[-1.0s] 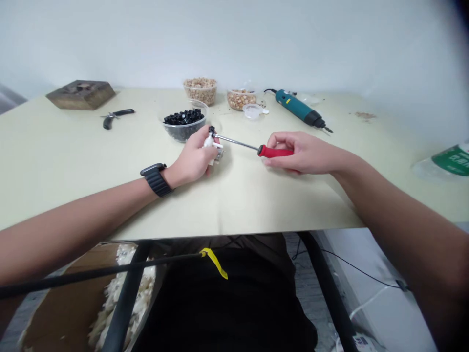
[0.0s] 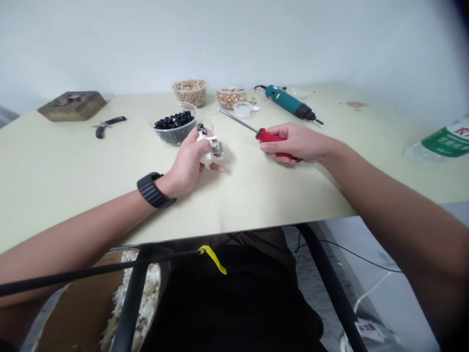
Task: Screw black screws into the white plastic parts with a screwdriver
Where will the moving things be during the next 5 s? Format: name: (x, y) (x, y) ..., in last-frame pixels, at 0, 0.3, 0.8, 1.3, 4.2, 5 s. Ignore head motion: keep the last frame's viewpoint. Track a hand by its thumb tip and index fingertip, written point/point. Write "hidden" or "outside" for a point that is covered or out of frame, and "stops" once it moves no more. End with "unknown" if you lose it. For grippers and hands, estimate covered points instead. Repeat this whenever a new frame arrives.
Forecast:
red-handled screwdriver: (262, 135) (242, 132) (254, 127) (254, 129) (244, 121) (230, 137)
white plastic part: (210, 148) (229, 152) (244, 153) (245, 156) hidden hidden
left hand: (221, 143)/(211, 140) (239, 134)/(225, 143) (241, 152)/(223, 154) (240, 159)/(223, 157) (96, 115)/(101, 100) (169, 126)/(177, 126)
right hand: (254, 150)/(264, 151) (224, 153)/(235, 147) (240, 154)/(248, 141) (241, 156)/(247, 143) (241, 134)/(247, 132) (241, 145)/(233, 139)

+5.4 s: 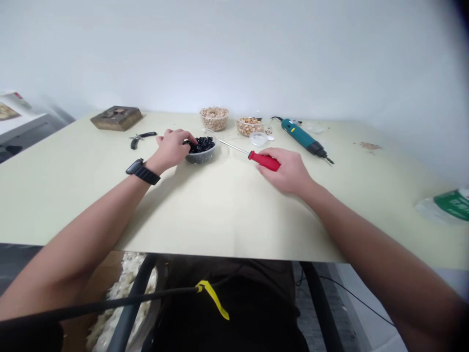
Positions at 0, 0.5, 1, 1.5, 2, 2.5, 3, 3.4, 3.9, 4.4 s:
red-handled screwdriver: (252, 155) (252, 157) (253, 156) (255, 152) (260, 155) (265, 171) (263, 174) stops
small black screw piece: hidden hidden hidden (202, 135) (224, 159) (224, 162) (222, 162) (220, 164) stops
left hand: (188, 148)/(196, 147) (190, 147)/(197, 145) (190, 146)/(196, 144) (206, 139)/(194, 136) (236, 170)/(225, 161) (227, 168)/(223, 165) (228, 168)/(222, 164) (228, 170)/(222, 165) (228, 172)/(222, 166) (226, 172)/(221, 169)
right hand: (259, 166)/(254, 158) (259, 167)/(254, 160) (260, 166)/(255, 159) (261, 164)/(257, 154) (258, 165)/(263, 169) (264, 180)/(265, 181) (261, 182)/(263, 184) (260, 183)/(264, 185) stops

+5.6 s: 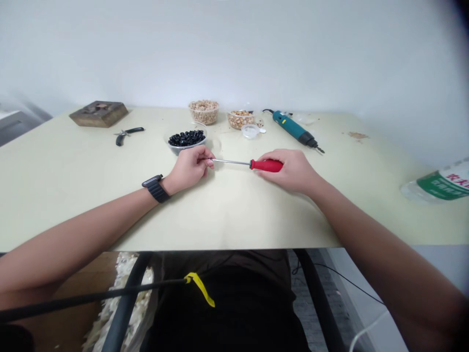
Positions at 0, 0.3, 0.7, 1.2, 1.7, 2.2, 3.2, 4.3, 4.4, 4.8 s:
right hand: (257, 171)/(257, 169) (257, 173)/(263, 175) (263, 175)/(268, 169) (263, 173)/(264, 162) (264, 170)/(266, 163) (264, 173)/(265, 161) (263, 175)/(266, 162) (266, 169)/(272, 162) (265, 172)/(274, 160) (267, 174)/(272, 158)

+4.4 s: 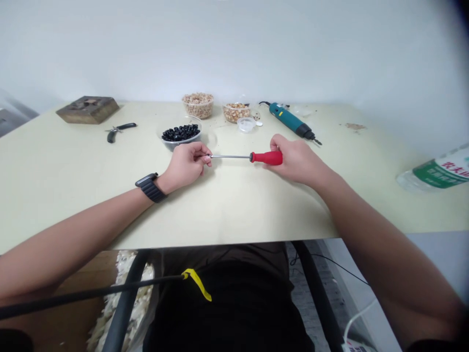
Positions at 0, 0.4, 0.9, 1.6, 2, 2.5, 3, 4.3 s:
right hand: (263, 166)/(271, 153) (264, 167)/(269, 152) (263, 165)/(266, 156) (261, 168)/(265, 153) (263, 168)/(268, 166) (265, 168)/(265, 160) (264, 171)/(269, 166) (263, 167)/(264, 155)

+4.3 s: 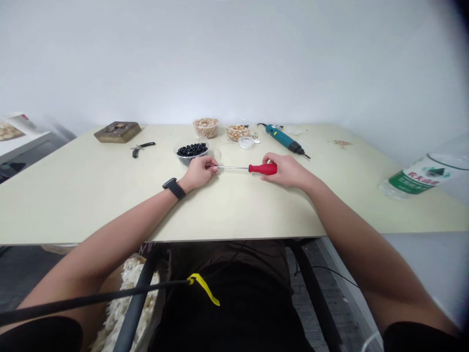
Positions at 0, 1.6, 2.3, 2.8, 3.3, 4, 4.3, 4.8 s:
right hand: (262, 178)/(262, 168) (259, 179)/(261, 178) (259, 184)/(259, 177) (260, 181)/(260, 178) (261, 179)/(262, 173) (261, 179)/(259, 176) stops

